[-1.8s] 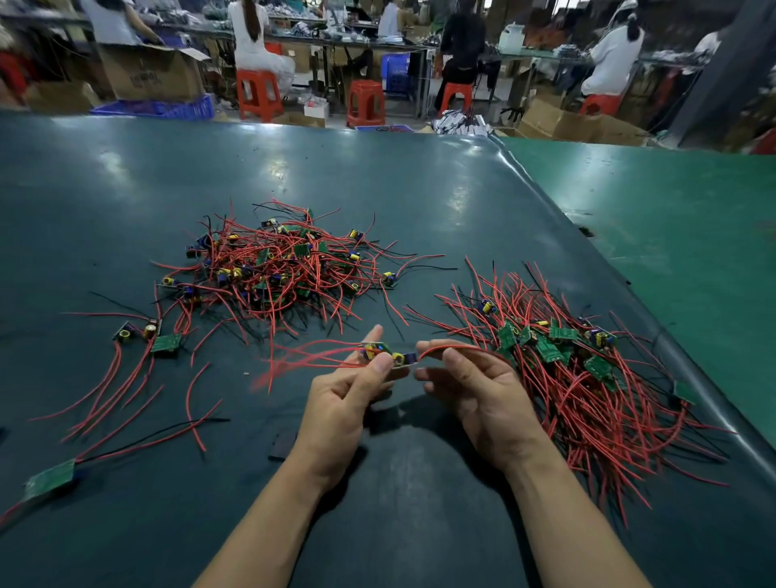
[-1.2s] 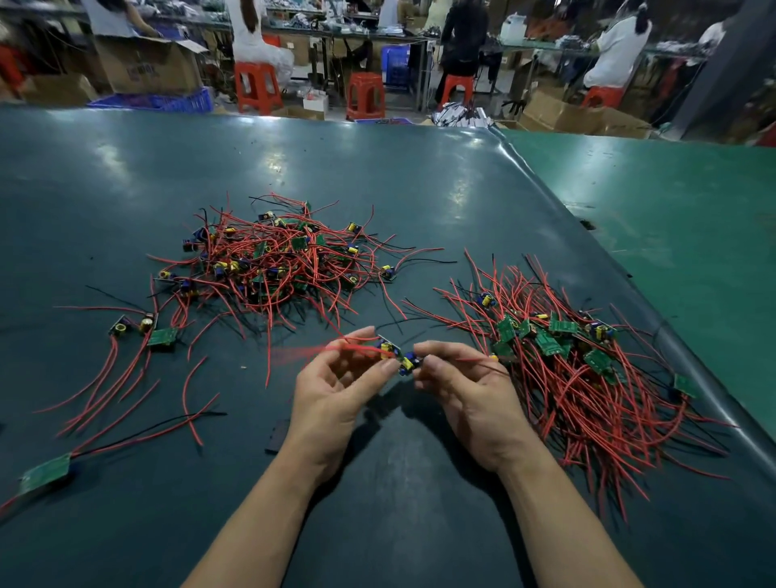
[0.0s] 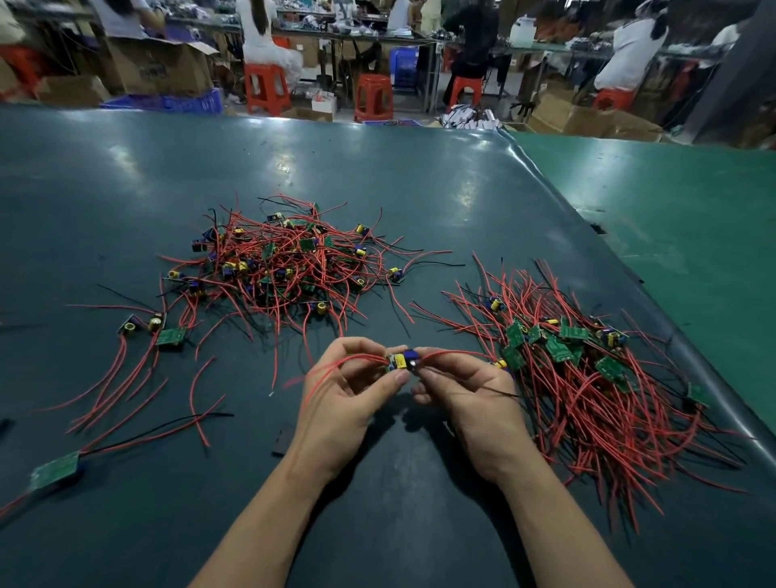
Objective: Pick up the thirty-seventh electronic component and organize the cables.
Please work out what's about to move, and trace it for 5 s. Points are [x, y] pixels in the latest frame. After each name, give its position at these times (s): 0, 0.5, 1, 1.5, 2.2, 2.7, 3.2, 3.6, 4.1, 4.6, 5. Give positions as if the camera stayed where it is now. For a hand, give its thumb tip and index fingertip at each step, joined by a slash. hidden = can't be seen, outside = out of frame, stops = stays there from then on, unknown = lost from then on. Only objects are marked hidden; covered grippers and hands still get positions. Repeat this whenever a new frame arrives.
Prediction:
small circuit board with red and black wires: [403, 360] [413, 368] [398, 359] [403, 365] [405, 365] [405, 368] [401, 363] [405, 365] [350, 330] [384, 380] [415, 387]
left hand: [407, 381]/[380, 357] [419, 386]/[412, 366] [404, 376]/[400, 359] [411, 383]/[402, 363] [412, 386]/[402, 365] [412, 390]/[401, 373] [405, 385]/[398, 366] [413, 385]/[401, 366] [352, 349]/[350, 337] [402, 362]/[385, 373] [426, 396]/[413, 400]
right hand: [415, 371]/[410, 356] [432, 358]/[426, 363] [494, 329]/[480, 351] [492, 338]/[477, 331] [434, 357]/[418, 361] [492, 329]/[472, 339] [538, 326]/[503, 340] [444, 346]/[426, 351] [518, 328]/[495, 342] [446, 349]/[424, 364] [432, 361]/[412, 368]

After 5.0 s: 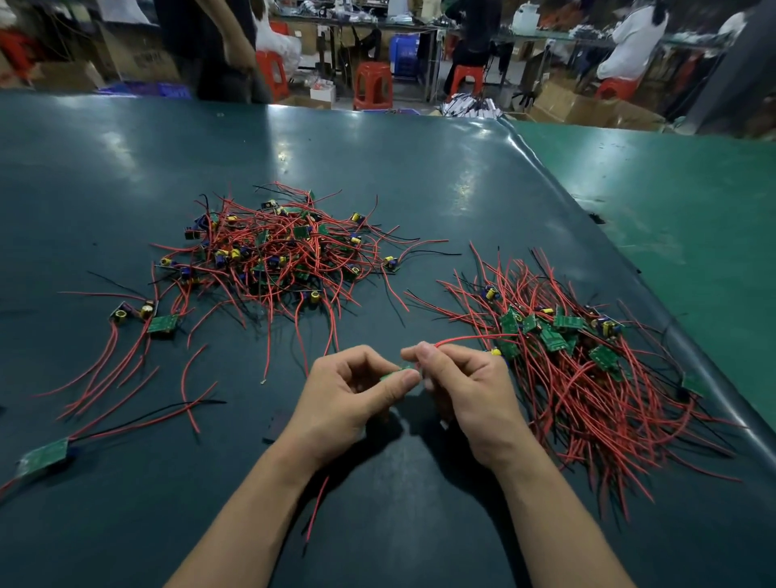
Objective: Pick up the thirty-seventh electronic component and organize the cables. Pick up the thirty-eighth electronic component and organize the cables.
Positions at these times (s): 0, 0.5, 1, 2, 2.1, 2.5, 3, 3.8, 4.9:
small circuit board with red and black wires: [406, 373] hidden hidden hidden [403, 390] [354, 335] [539, 308] [548, 338] [548, 338]
small circuit board with red and black wires: [315, 296] [315, 296] [315, 296] [315, 296] [315, 296] [315, 296] [315, 296] [322, 306] [408, 314]
left hand: [416, 381]/[403, 385] [411, 387]/[388, 393] [415, 389]/[391, 396] [417, 396]/[397, 403] [408, 387]/[388, 397] [348, 332]/[364, 333] [533, 293]/[526, 301] [306, 303]/[304, 303] [405, 364]/[404, 368]
right hand: [423, 346]/[403, 354] [472, 319]/[469, 353] [459, 333]/[458, 321] [459, 339]/[453, 321] [465, 331]/[460, 313] [458, 335]/[440, 329] [453, 354]/[459, 354] [461, 333]/[442, 330] [415, 343]/[412, 343]

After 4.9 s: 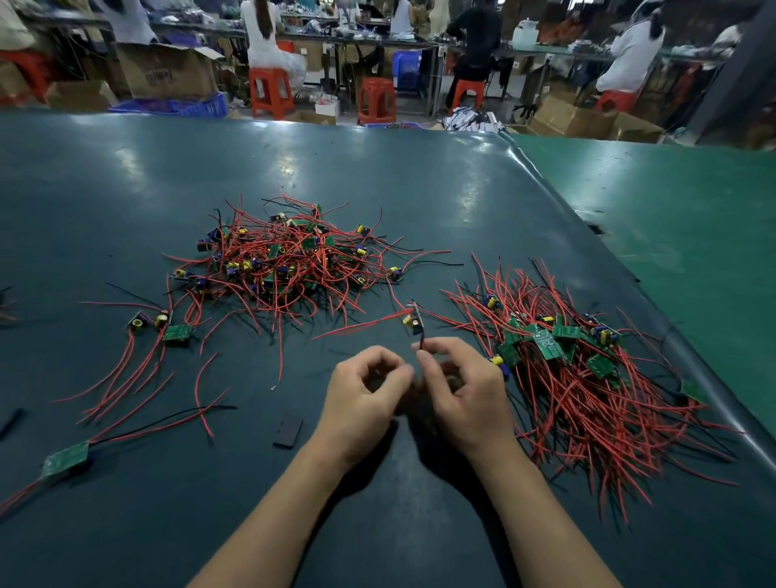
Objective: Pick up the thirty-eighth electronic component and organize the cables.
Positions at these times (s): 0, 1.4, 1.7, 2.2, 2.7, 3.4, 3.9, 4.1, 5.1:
small circuit board with red and black wires: [413, 323] [404, 348] [403, 349] [408, 355] [405, 353] [387, 345] [401, 425] [414, 410] [372, 398]
left hand: [411, 371]/[410, 375] [415, 367]/[398, 342] [411, 368]/[399, 345] [417, 372]/[403, 350] [413, 374]/[401, 351] [376, 337]/[387, 336] [437, 386]/[405, 391] [432, 384]/[431, 390] [392, 382]/[384, 384]
right hand: [421, 351]/[418, 351] [433, 340]/[420, 341] [459, 325]/[451, 328] [486, 325]/[490, 312] [510, 325]/[499, 319] [479, 318]/[440, 333] [407, 361]/[398, 383] [424, 352]/[412, 357] [480, 327]/[466, 332]

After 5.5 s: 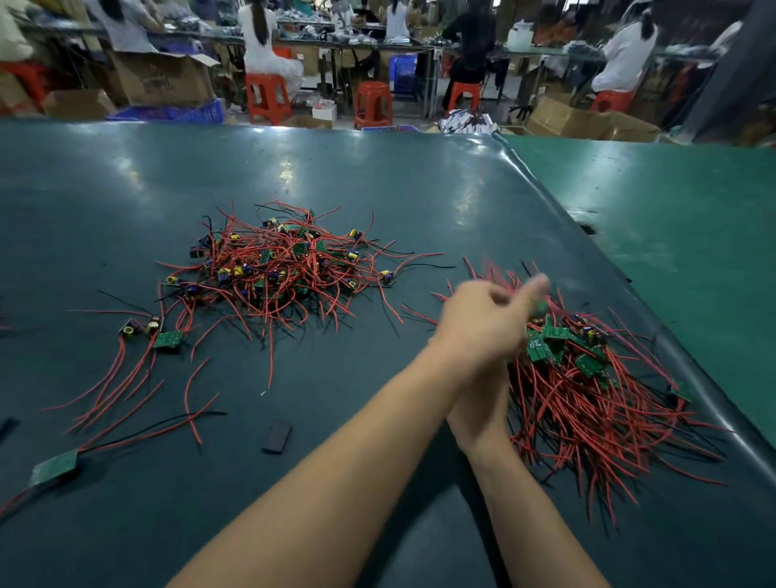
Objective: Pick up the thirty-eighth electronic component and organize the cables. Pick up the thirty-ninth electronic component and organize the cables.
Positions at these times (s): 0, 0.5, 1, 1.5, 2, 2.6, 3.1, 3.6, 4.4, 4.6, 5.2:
small circuit board with red and black wires: [537, 309] [547, 335] stops
small circuit board with red and black wires: hidden hidden hidden hidden [410, 343] [410, 349] [387, 321] [392, 318] [385, 324] [387, 323] [392, 330]
left hand: [543, 280]/[532, 320] [295, 306]/[281, 280] [266, 282]/[273, 255] [400, 352]/[411, 328] [427, 343]/[442, 382] [406, 339]/[407, 331] [380, 329]/[365, 321] [380, 315]/[386, 319] [387, 331]/[384, 313] [390, 332]/[389, 314] [397, 339]/[397, 322]
right hand: [445, 364]/[440, 358] [433, 336]/[422, 352] [434, 335]/[420, 349] [396, 357]/[413, 301] [452, 334]/[443, 337] [437, 344]/[430, 352] [408, 305]/[405, 311] [413, 307]/[410, 313] [404, 317]/[391, 332] [404, 319]/[400, 332] [400, 318]/[394, 327]

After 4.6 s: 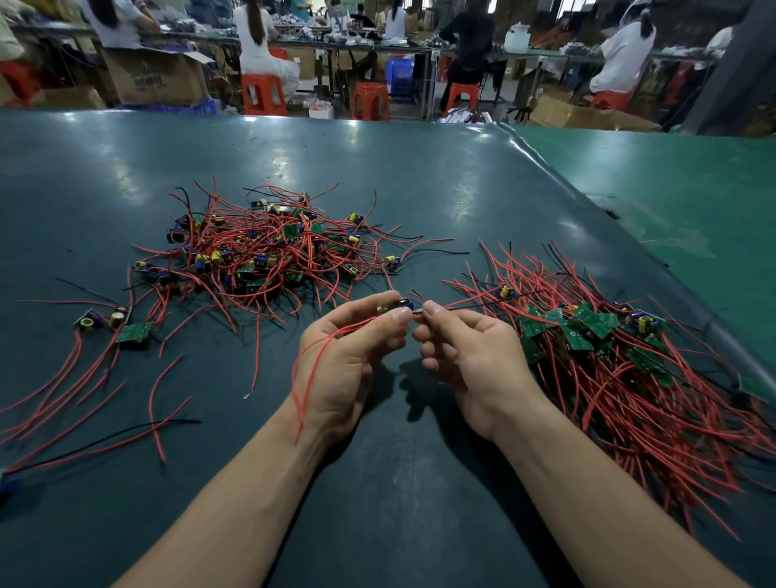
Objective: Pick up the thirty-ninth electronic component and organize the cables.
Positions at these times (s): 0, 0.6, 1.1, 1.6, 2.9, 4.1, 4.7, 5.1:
small circuit board with red and black wires: [401, 308] [409, 316] [396, 303] [358, 291] [420, 351] [417, 343] [415, 334] [413, 327]
left hand: [408, 317]/[405, 296] [417, 325]/[415, 306] [397, 313]/[397, 292] [342, 269]/[351, 296] [445, 364]/[411, 375] [438, 347]/[410, 366] [440, 369]/[402, 379] [433, 382]/[399, 385]
right hand: [421, 304]/[417, 319] [417, 302]/[410, 313] [488, 265]/[480, 276] [545, 246]/[509, 268] [453, 294]/[445, 291] [466, 273]/[423, 307] [476, 264]/[468, 285] [504, 261]/[511, 294]

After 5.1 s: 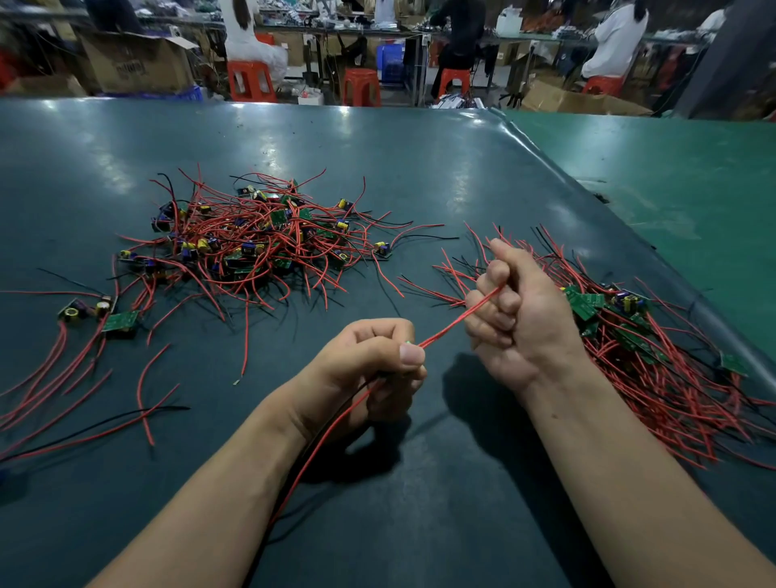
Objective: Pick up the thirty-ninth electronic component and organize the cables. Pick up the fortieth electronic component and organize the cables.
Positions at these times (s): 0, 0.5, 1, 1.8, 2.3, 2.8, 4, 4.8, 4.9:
small circuit board with red and black wires: [401, 308] [398, 298] [636, 313] [659, 318] stops
small circuit board with red and black wires: hidden hidden hidden hidden hidden hidden [381, 309] [403, 293] [402, 296]
left hand: [421, 360]/[388, 364] [391, 284]/[415, 301] [302, 260]/[337, 288] [305, 306]/[280, 286] [312, 280]/[313, 261] [276, 290]/[277, 272] [430, 351]/[446, 340] [390, 289]/[403, 283] [389, 289]/[402, 284]
right hand: [492, 241]/[498, 273] [384, 305]/[387, 340] [531, 241]/[499, 259] [467, 271]/[447, 276] [448, 278]/[429, 286] [433, 285]/[413, 298] [403, 289]/[400, 259] [413, 285]/[410, 266] [413, 284]/[418, 271]

